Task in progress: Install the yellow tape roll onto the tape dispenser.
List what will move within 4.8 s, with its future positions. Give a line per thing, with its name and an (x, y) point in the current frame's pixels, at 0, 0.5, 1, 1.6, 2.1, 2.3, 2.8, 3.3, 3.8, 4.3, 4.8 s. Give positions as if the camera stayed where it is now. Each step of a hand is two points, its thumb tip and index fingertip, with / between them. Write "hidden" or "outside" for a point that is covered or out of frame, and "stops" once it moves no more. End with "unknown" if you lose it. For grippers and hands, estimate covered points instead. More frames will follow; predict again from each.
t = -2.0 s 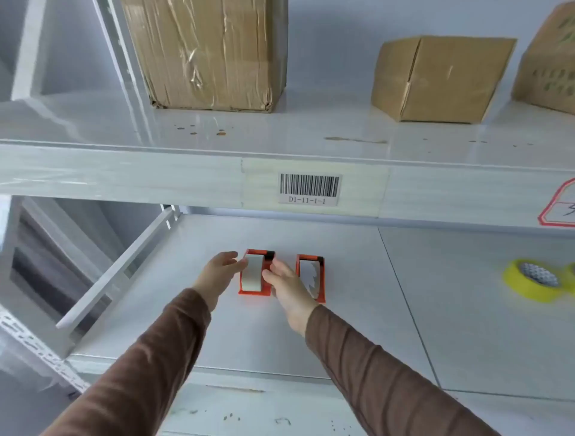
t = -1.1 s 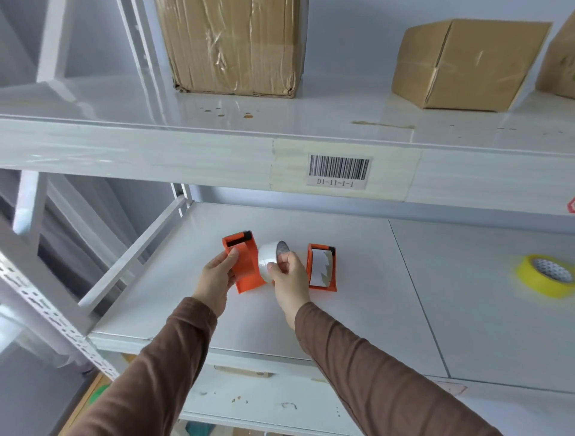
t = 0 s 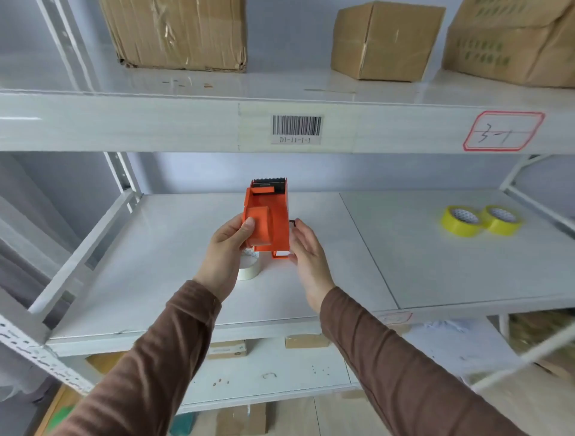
orange tape dispenser: (268, 216) (398, 238) (514, 258) (489, 226) (480, 217) (484, 223) (488, 229) (525, 224) (553, 215) (569, 222) outside
yellow tape roll: (462, 220) (462, 220) (462, 220) (462, 220) (466, 223) (458, 224) (485, 211) (486, 235) (504, 232) (529, 244) (534, 243)
left hand: (253, 221)/(268, 221) (381, 240)/(397, 243) (499, 256)/(514, 260) (478, 230)/(490, 231) (476, 222)/(475, 216) (483, 225)/(482, 220) (486, 231)/(487, 227) (535, 222)/(516, 228) (563, 224)/(538, 227) outside/(569, 234) outside
right hand: (290, 234)/(290, 220) (426, 265)/(422, 253) (546, 286)/(537, 272) (508, 243)/(501, 237) (496, 229)/(486, 217) (487, 236)/(472, 222) (526, 225)/(523, 221) (537, 244)/(528, 229) (561, 245)/(553, 238) (558, 204)/(549, 203) (567, 198)/(565, 202)

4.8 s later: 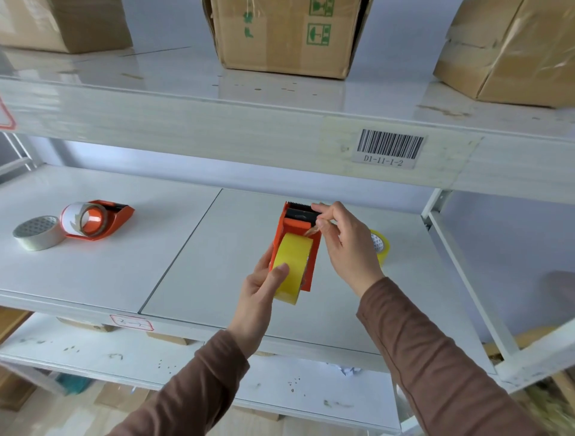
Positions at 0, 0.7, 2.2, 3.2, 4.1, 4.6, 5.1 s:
orange tape dispenser: (297, 245) (312, 268) (299, 265) (308, 265) (287, 239) (241, 254) (247, 252)
yellow tape roll: (292, 267) (310, 287) (305, 283) (302, 281) (288, 250) (234, 251) (236, 247)
left hand: (288, 263)/(306, 266) (315, 293)/(313, 273) (305, 291)/(312, 290) (312, 299)/(313, 301) (300, 262)/(297, 248) (245, 252)/(240, 248) (243, 244)/(241, 243)
right hand: (322, 218)/(323, 222) (342, 182)/(334, 194) (347, 175)/(338, 186) (341, 176)/(331, 183) (284, 258)/(271, 257) (260, 265)/(230, 267) (254, 261)/(227, 276)

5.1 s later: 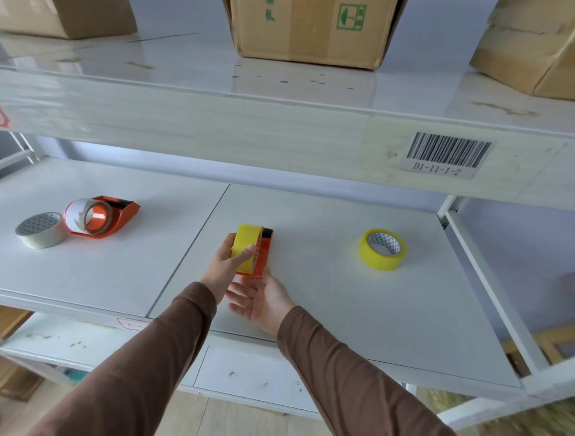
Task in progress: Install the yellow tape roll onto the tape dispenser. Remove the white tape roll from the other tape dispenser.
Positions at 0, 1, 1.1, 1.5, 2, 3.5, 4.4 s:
orange tape dispenser: (109, 217) (109, 217) (109, 217) (109, 217) (109, 217) (86, 219) (45, 175)
white tape roll with brown patches: (89, 217) (89, 217) (89, 217) (89, 217) (89, 217) (87, 216) (92, 233)
left hand: (255, 246)/(252, 244) (246, 244)/(225, 228) (231, 246)/(214, 231) (112, 285)/(111, 275) outside/(6, 295) (62, 208)/(79, 209) (19, 180)/(26, 179)
right hand: (265, 264)/(238, 278) (337, 243)/(333, 235) (309, 236)/(306, 229) (187, 259)/(180, 253) (79, 269)/(80, 263) (73, 217)/(73, 216) (72, 232)/(76, 228)

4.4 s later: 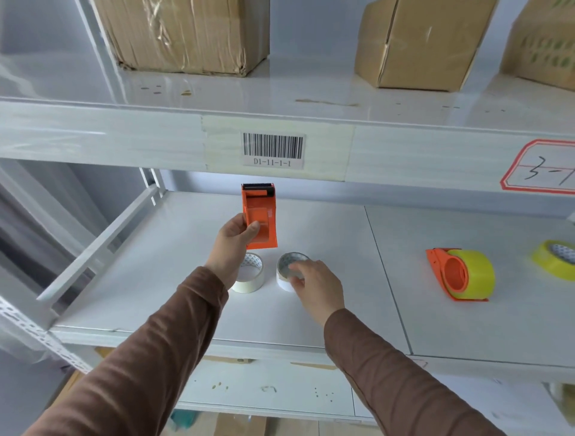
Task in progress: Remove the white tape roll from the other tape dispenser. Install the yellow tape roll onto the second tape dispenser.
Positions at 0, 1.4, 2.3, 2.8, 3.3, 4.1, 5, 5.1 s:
orange tape dispenser: (260, 217) (497, 261) (521, 252) (511, 259) (532, 254) (555, 260) outside outside
yellow tape roll: (557, 259) (557, 259) (553, 258) (537, 256) (533, 270) (545, 273) (573, 287) outside
left hand: (257, 225)/(264, 224) (524, 266)/(536, 278) (554, 253)/(566, 255) (552, 260)/(560, 258) outside outside outside outside
right hand: (295, 273)/(291, 269) (545, 289)/(538, 275) outside/(573, 251) outside outside outside outside outside

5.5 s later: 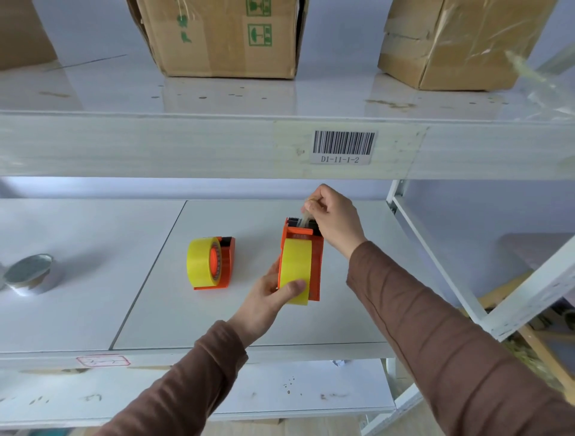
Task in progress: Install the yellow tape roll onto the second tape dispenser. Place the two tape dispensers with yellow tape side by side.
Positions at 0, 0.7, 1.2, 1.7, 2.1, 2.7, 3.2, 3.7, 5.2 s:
orange tape dispenser: (219, 263) (219, 263) (219, 263) (219, 263) (219, 263) (219, 263) (219, 263) (217, 262) (167, 261)
orange tape dispenser: (302, 258) (303, 266) (299, 265) (281, 240) (279, 260) (285, 258) (283, 259) (281, 259) (214, 260)
yellow tape roll: (204, 262) (204, 262) (204, 262) (204, 262) (204, 262) (204, 262) (204, 262) (205, 261) (155, 264)
yellow tape roll: (296, 271) (302, 276) (293, 274) (281, 247) (277, 258) (286, 256) (280, 258) (280, 258) (218, 260)
left hand: (306, 282)/(312, 269) (304, 282)/(312, 282) (299, 281)/(301, 282) (284, 249)/(288, 239) (281, 257)/(289, 259) (289, 251)/(293, 254) (268, 258)/(257, 242) (205, 257)/(213, 258) (160, 264)/(167, 259)
right hand: (312, 202)/(312, 207) (325, 189)/(318, 192) (322, 202)/(321, 201) (279, 251)/(269, 249) (301, 250)/(281, 263) (298, 250)/(294, 278) (285, 256)/(278, 267) (280, 256)/(276, 259) (217, 261)/(212, 264)

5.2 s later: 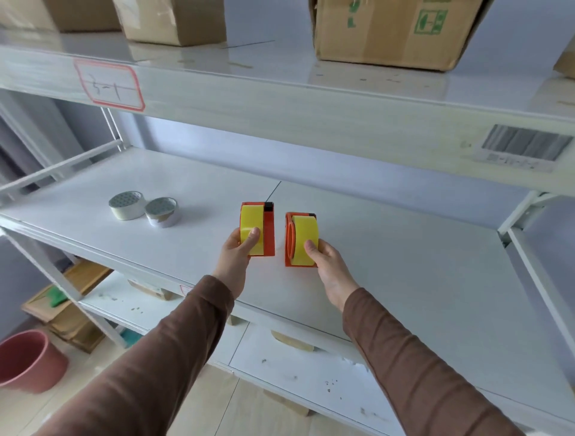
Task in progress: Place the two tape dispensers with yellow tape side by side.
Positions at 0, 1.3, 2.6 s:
orange tape dispenser: (260, 229) (223, 216) (221, 219)
orange tape dispenser: (301, 239) (252, 228) (240, 226)
yellow tape roll: (252, 228) (217, 214) (215, 215)
yellow tape roll: (305, 240) (256, 227) (242, 225)
left hand: (258, 229)/(263, 227) (225, 211)/(235, 216) (220, 215)/(221, 212)
right hand: (304, 241)/(297, 243) (254, 223)/(257, 227) (241, 217)/(255, 222)

